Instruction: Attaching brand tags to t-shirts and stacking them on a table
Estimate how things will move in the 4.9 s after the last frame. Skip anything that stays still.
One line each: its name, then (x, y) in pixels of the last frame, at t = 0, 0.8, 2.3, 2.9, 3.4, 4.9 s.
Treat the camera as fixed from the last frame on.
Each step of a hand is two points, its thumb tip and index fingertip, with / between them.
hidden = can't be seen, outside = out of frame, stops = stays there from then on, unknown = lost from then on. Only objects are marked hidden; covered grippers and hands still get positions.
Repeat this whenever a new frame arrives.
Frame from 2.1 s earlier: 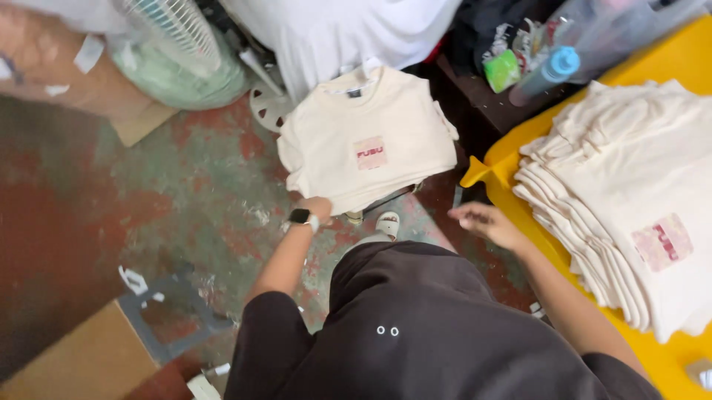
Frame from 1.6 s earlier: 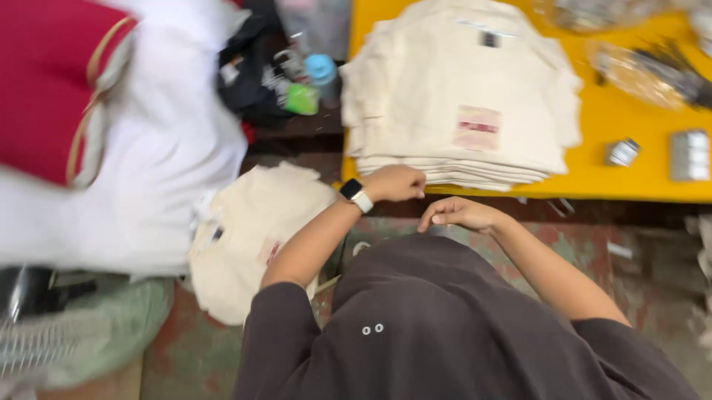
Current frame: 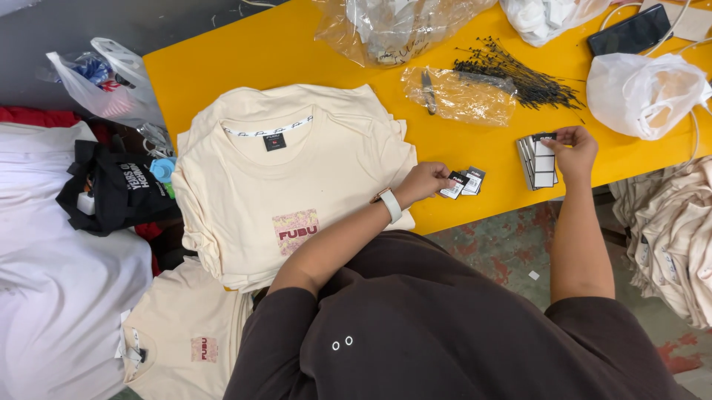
small barcode tag: (454, 184) (448, 140) (395, 190) (293, 197) (251, 201) (289, 193)
long black and white FUBU tag: (544, 161) (444, 163) (391, 201) (300, 207) (259, 209) (285, 201)
black string fastener: hidden hidden (407, 159) (333, 150) (268, 191) (289, 165)
left hand: (455, 182)/(450, 181) (448, 142)/(441, 135) (394, 185)/(399, 175) (298, 191)/(289, 169) (257, 196)/(252, 185) (279, 195)/(282, 184)
right hand: (543, 136)/(555, 133) (557, 78)/(558, 71) (405, 160)/(410, 153) (336, 152)/(333, 150) (268, 189)/(269, 193) (291, 135)/(292, 136)

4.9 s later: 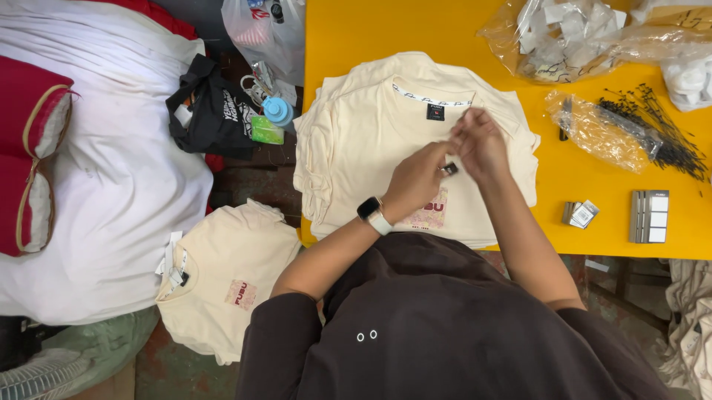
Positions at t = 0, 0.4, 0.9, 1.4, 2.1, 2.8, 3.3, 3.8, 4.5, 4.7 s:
small barcode tag: (447, 169) (431, 163) (431, 163) (431, 163) hidden hidden (421, 137) (419, 138) (427, 144) (427, 144)
long black and white FUBU tag: (443, 174) (423, 180) (423, 180) (423, 180) (423, 180) (420, 191) (420, 158) (418, 160) (424, 165) (424, 165)
black string fastener: (456, 142) (459, 133) (458, 134) (455, 130) (453, 152) (443, 124) (427, 110) (424, 114) (420, 124) (420, 124)
left hand: (441, 167)/(451, 157) (434, 117)/(438, 115) (435, 114)/(437, 113) (437, 112)/(437, 113) (444, 153)/(447, 158) (459, 154)/(457, 157) (421, 118)/(418, 114) (422, 119)/(419, 116) (322, 124)/(330, 111) (273, 158)/(272, 152)
right hand: (464, 116)/(462, 117) (456, 116)/(463, 102) (453, 115)/(462, 99) (447, 115)/(452, 99) (449, 122)/(455, 102) (421, 96)/(421, 91) (428, 106)/(431, 96) (425, 108)/(424, 103) (588, 173)/(583, 174) (540, 238)/(541, 243)

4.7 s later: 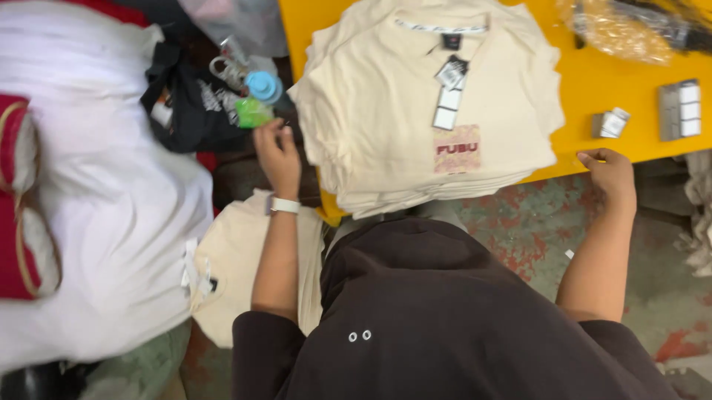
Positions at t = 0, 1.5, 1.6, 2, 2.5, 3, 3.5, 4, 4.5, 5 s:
cream FUBU t-shirt: (439, 98) (408, 259) (361, 239) (314, 216) (393, 339) (192, 330) (259, 274) stops
small barcode tag: hidden hidden hidden hidden hidden hidden hidden (613, 124) (605, 123) (629, 121)
left hand: (284, 129)/(281, 122) outside outside outside outside outside (316, 342)/(315, 339) (384, 222)/(386, 212) (536, 187)/(536, 183) (628, 127)/(615, 118)

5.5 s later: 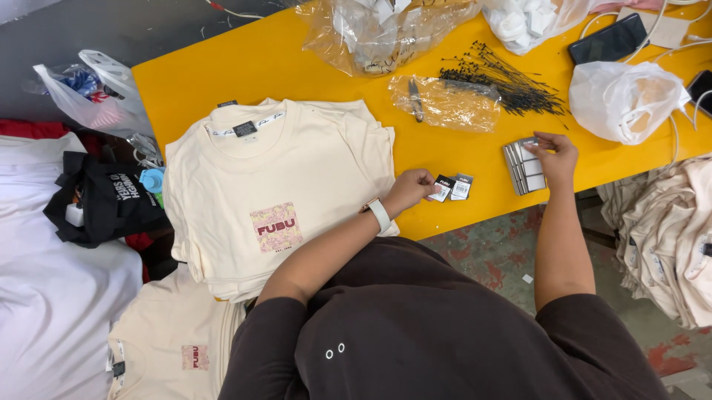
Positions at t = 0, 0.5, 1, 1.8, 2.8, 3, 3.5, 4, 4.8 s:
small barcode tag: (441, 189) (478, 155) (409, 141) (372, 169) (305, 195) (289, 196) (260, 211) hidden hidden
long black and white FUBU tag: (530, 164) (477, 165) (405, 163) (371, 181) (301, 212) (285, 215) (254, 220) hidden hidden
black string fastener: hidden hidden hidden outside (385, 117) (305, 186) (262, 206) (258, 202) (249, 178)
left hand: (439, 189)/(436, 187) (472, 154)/(466, 157) (404, 145)/(402, 123) (366, 166)/(367, 147) (294, 198)/(292, 180) (276, 199)/(273, 184) (245, 217)/(248, 203) (242, 217)/(248, 202) (242, 204)/(246, 200)
right hand: (525, 147)/(537, 133) (494, 131)/(503, 131) (545, 72)/(538, 69) outside (381, 108)/(380, 106) (307, 180)/(305, 179) (265, 205)/(263, 209) (266, 200)/(263, 204) (262, 159)/(257, 152)

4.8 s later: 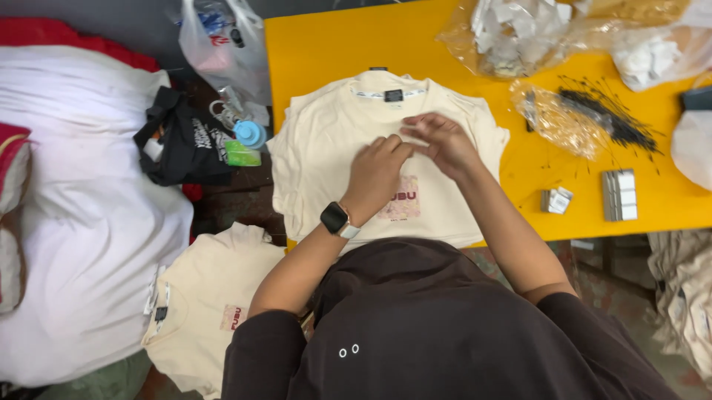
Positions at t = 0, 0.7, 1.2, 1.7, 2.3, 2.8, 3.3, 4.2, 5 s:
small barcode tag: hidden (404, 149) (404, 149) (404, 149) (411, 142) (398, 136) (384, 129) (390, 135) (386, 140)
long black and white FUBU tag: hidden (393, 169) (393, 169) (393, 169) (398, 166) (395, 172) (386, 151) (389, 156) (387, 157)
black string fastener: (407, 138) (427, 118) (420, 117) (413, 114) (412, 117) (402, 111) (384, 99) (380, 117) (375, 120)
left hand: (401, 160)/(408, 156) (393, 106)/(393, 106) (393, 106)/(391, 105) (396, 107)/(394, 106) (407, 132)/(407, 137) (416, 137)/(416, 132) (382, 110)/(379, 107) (380, 123)/(382, 123) (298, 235)/(288, 232)
right hand: (418, 124)/(413, 116) (422, 100)/(420, 96) (415, 102)/(414, 100) (405, 108)/(406, 89) (408, 108)/(409, 86) (377, 85)/(375, 83) (390, 97)/(384, 84) (377, 114)/(373, 107) (518, 201)/(523, 207)

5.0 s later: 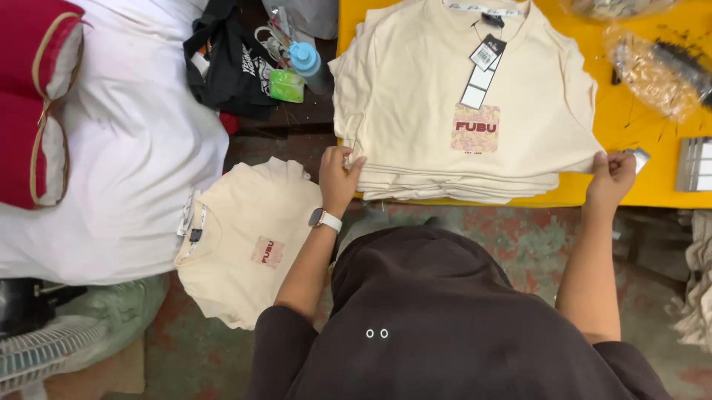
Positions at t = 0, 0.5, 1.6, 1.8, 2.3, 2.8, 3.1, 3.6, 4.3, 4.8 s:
cream FUBU t-shirt: (469, 91) (510, 112) (398, 316) (313, 279) (243, 232) (243, 238) stops
small barcode tag: (485, 54) (501, 89) hidden hidden hidden hidden hidden hidden hidden hidden
long black and white FUBU tag: (481, 76) (498, 107) hidden hidden hidden hidden hidden hidden hidden hidden
clear plastic wrapper: (654, 74) (654, 74) (654, 74) (654, 74) (654, 74) (654, 74) (654, 74) (654, 74) (654, 74) (698, 70)
left hand: (364, 157)/(353, 153) (328, 186)/(306, 184) outside outside (247, 367)/(246, 361) (350, 262)/(347, 250) (512, 242)/(502, 231) (586, 107)/(581, 93) outside/(698, 45) (693, 39)/(695, 25)
right hand: (601, 152)/(604, 159) outside (416, 208)/(405, 207) (328, 148)/(329, 150) (319, 178)/(312, 172) (483, 259)/(479, 254) (594, 192)/(601, 178) (593, 138)/(590, 135) outside outside

